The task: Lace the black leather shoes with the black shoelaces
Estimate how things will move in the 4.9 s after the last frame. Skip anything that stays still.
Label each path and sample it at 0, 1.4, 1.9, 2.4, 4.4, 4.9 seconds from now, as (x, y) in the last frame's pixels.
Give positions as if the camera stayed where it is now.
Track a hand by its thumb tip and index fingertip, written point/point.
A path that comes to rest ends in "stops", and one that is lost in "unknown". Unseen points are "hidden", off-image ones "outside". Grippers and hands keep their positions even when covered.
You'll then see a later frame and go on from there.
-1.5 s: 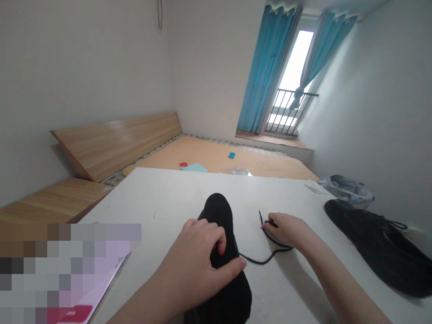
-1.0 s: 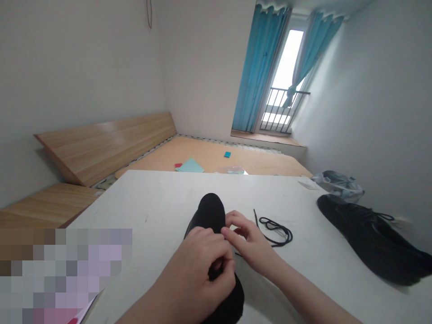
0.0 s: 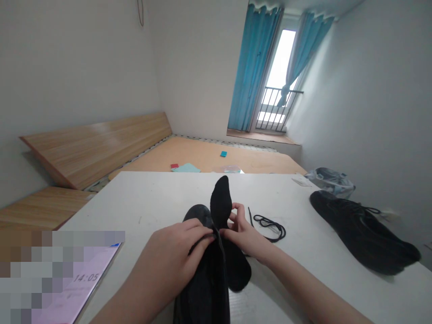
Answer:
black leather shoe: (205, 279) (216, 285) (207, 291) (200, 296) (212, 304) (217, 323)
black insole: (227, 236) (268, 267) (231, 302) (273, 284) hidden hidden
left hand: (208, 237)/(215, 239) (191, 263)/(213, 253) (174, 291)/(213, 256) (182, 286)/(213, 253) (174, 289)/(212, 256) (172, 295)/(213, 255)
right hand: (220, 231)/(228, 211) (261, 261)/(241, 240) (225, 323)/(222, 319) (198, 285)/(195, 285) (194, 318)/(189, 318) unknown

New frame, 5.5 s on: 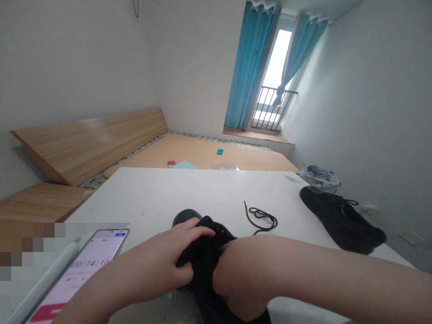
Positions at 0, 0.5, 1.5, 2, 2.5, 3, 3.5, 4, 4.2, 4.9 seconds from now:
black leather shoe: (209, 274) (211, 270) (220, 272) (213, 261) (214, 257) (216, 253) (217, 254) (218, 256) (220, 257) (221, 259)
black shoelace: (261, 219) (261, 219) (261, 219) (261, 219) (253, 219) (248, 216) (241, 225) (240, 239) (244, 261) (242, 253)
left hand: (186, 268)/(215, 237) (184, 267)/(213, 236) (205, 245)/(218, 238) unknown
right hand: (235, 312)/(237, 316) (257, 322)/(253, 316) (242, 230)/(233, 236) (230, 285)/(222, 250) (257, 228)/(254, 229) (243, 221)/(243, 226) (221, 195)/(223, 203) (224, 205)/(220, 200) (242, 248)/(237, 238) (231, 220)/(234, 219)

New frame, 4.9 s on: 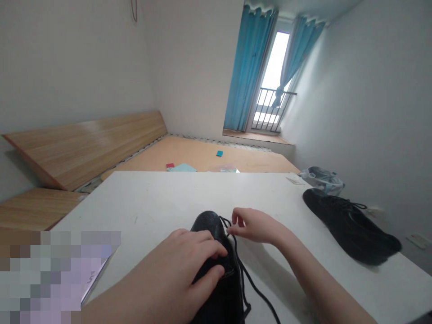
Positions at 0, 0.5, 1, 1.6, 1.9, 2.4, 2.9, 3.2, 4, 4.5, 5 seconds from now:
black leather shoe: (217, 281) (219, 279) (211, 271) (211, 271) (214, 272) (217, 276) (217, 280) (216, 279) (214, 276) (213, 269) (216, 270)
black shoelace: (243, 268) (243, 260) (209, 192) (205, 192) (227, 216) (223, 217) (226, 225) (226, 224) (236, 239) (232, 241) (230, 244)
left hand: (220, 265)/(231, 261) (217, 263)/(231, 249) (166, 198)/(168, 204) (170, 190)/(169, 158) (211, 233)/(217, 227) (221, 248)/(227, 254) (213, 257)/(228, 247) (214, 258)/(228, 249) (218, 232)/(220, 239) (205, 257)/(211, 266) (213, 313)/(202, 314)
right hand: (230, 229)/(234, 227) (223, 215)/(231, 228) (243, 193)/(239, 197) (267, 176)/(268, 176) (243, 193)/(237, 189) (234, 223)/(237, 231) (236, 238)/(235, 248) (236, 246)/(241, 257) (223, 230)/(225, 235) (227, 217)/(228, 228) (218, 227)/(219, 233)

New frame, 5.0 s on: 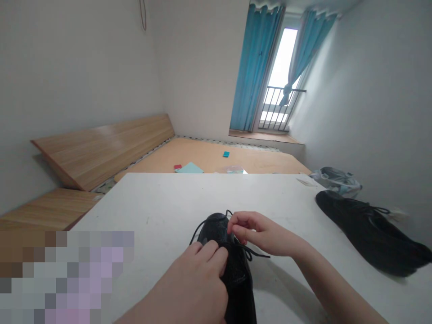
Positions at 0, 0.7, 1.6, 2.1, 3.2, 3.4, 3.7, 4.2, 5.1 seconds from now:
black leather shoe: (228, 274) (215, 283) (218, 276) (219, 276) (225, 270) stops
black shoelace: (243, 249) (190, 237) (197, 221) (198, 220) (242, 235) (242, 236) (244, 244) (234, 244) (226, 224)
left hand: (226, 318)/(215, 319) (184, 234)/(181, 252) (199, 241)/(196, 254) unknown
right hand: (228, 230)/(229, 236) (220, 269)/(209, 258) (220, 268)/(210, 248) (216, 248)/(211, 246) (223, 205)/(228, 209) (240, 214)/(233, 216) (262, 266)/(235, 240) (239, 266)/(236, 263) (221, 214)/(219, 219)

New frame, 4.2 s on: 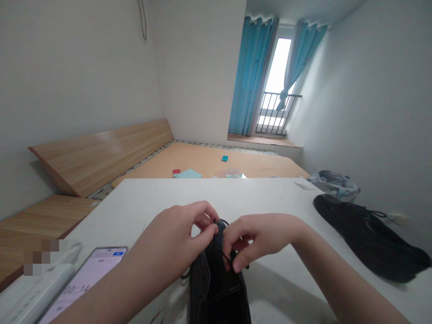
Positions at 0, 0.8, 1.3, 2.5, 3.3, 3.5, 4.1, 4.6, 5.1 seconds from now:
black shoelace: (229, 252) (220, 232) (229, 236) (252, 243) (259, 230) (247, 199) (210, 244) (236, 253) (239, 256)
left hand: (213, 227)/(217, 226) (216, 210)/(218, 214) (196, 235)/(201, 215) (215, 249)/(231, 226) (232, 275)/(223, 258) (230, 236)/(219, 250) (175, 178)/(174, 159) (230, 260)/(237, 266) (229, 260)/(233, 267)
right hand: (233, 275)/(230, 272) (214, 222)/(213, 226) (214, 210)/(224, 226) (245, 230)/(267, 242) (275, 178)/(289, 217) (262, 159)/(265, 173) (248, 181)/(247, 189) (250, 261)/(251, 268) (242, 264)/(249, 266)

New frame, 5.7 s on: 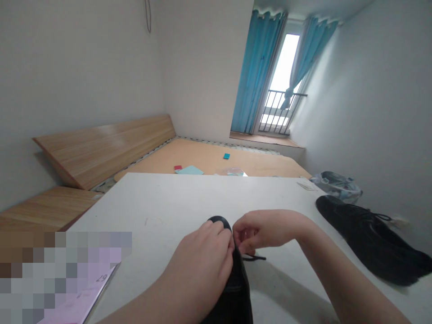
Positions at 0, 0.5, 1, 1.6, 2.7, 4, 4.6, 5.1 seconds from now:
black leather shoe: (226, 281) (220, 269) (220, 269) (219, 269) (218, 276) (221, 276) stops
black shoelace: (248, 256) (242, 240) (209, 239) (196, 239) (198, 249) (236, 242) (242, 254) (234, 235)
left hand: (228, 244)/(231, 254) (220, 200)/(224, 209) (202, 196)/(205, 216) (196, 193)/(194, 216) (193, 246)/(187, 268) (224, 213)/(226, 226) (236, 231)/(248, 232) (222, 207)/(226, 212)
right hand: (240, 253)/(243, 252) (234, 202)/(234, 218) (208, 234)/(213, 231) (203, 256)/(206, 254) (221, 235)/(212, 236) (220, 203)/(225, 212) (223, 195)/(224, 204) (223, 197)/(214, 230)

